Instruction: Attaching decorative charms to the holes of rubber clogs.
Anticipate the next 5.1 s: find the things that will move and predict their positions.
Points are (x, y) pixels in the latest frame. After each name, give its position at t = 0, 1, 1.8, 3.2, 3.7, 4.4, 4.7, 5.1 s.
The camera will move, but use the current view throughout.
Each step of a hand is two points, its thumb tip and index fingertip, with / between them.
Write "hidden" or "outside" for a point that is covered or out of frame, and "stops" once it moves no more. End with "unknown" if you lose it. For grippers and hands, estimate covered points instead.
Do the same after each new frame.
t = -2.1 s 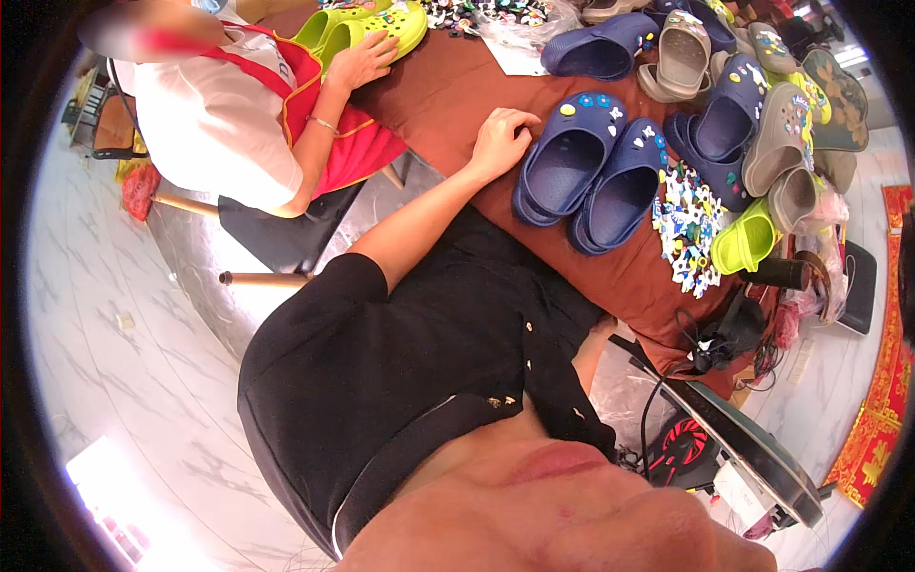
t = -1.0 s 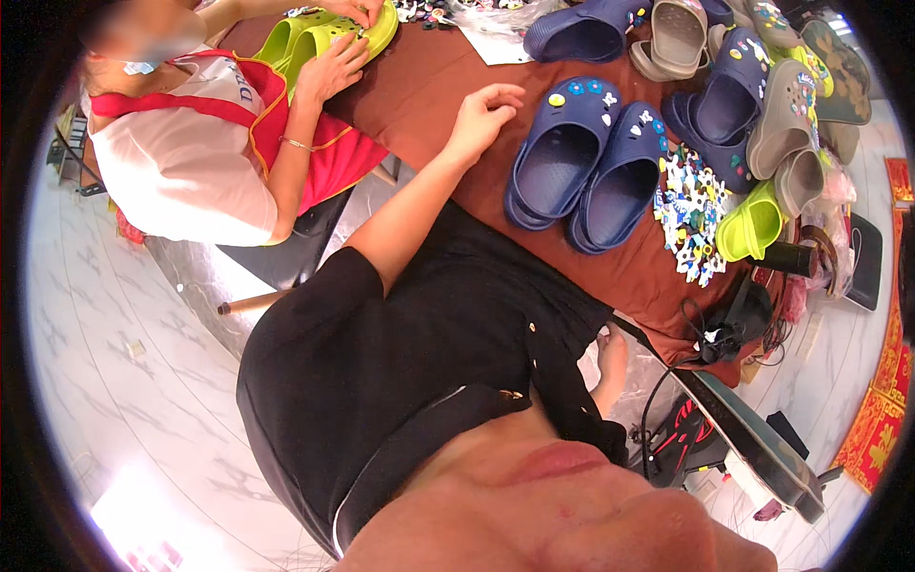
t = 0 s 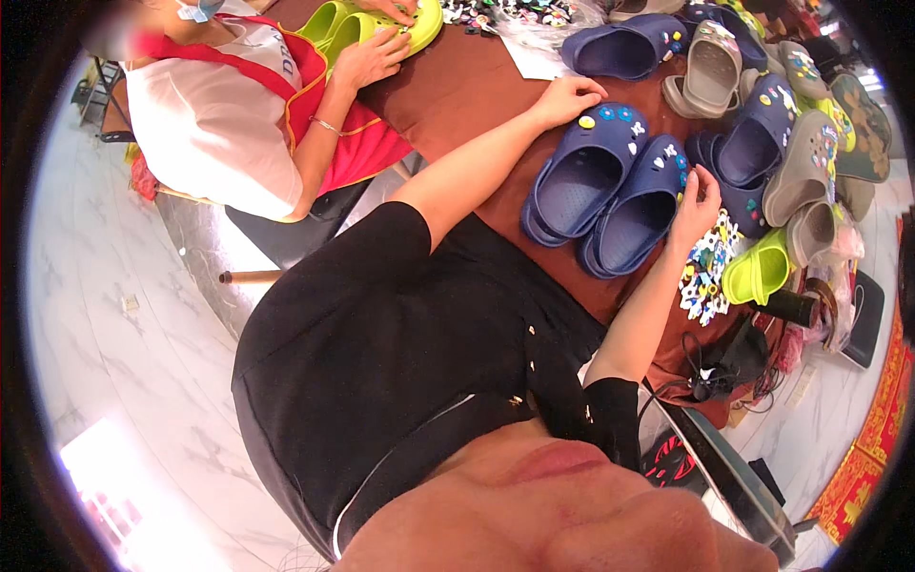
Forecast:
right hand: (694, 175)/(699, 170) (692, 185)/(687, 176) (691, 184)/(685, 176) (690, 183)/(685, 175) (694, 191)/(687, 187) stops

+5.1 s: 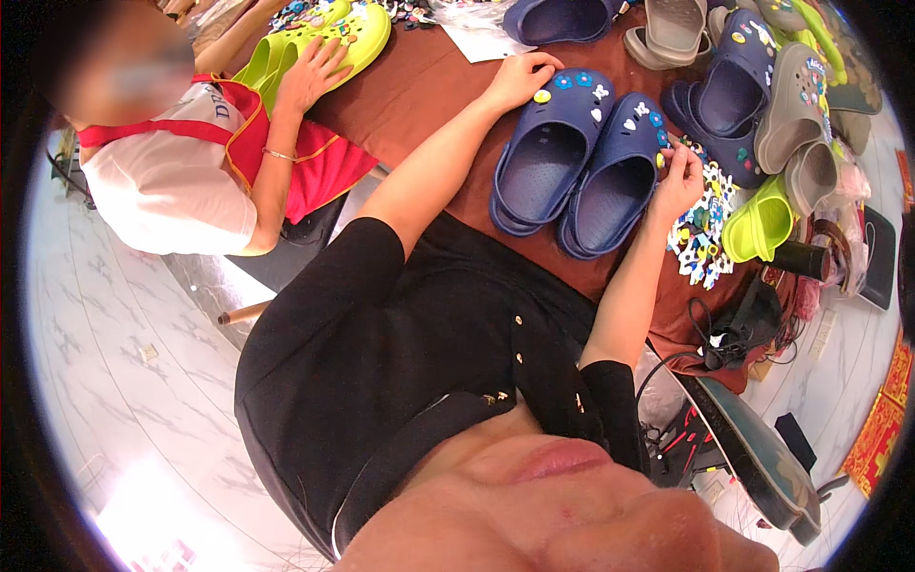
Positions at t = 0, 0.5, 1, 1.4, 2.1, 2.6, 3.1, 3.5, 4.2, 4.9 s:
left hand: (554, 70)/(560, 67) (555, 70)/(560, 69) (557, 70)/(562, 68) (556, 70)/(562, 68) (557, 71)/(563, 68) (526, 26)/(533, 19) outside outside outside (489, 33)/(497, 30)

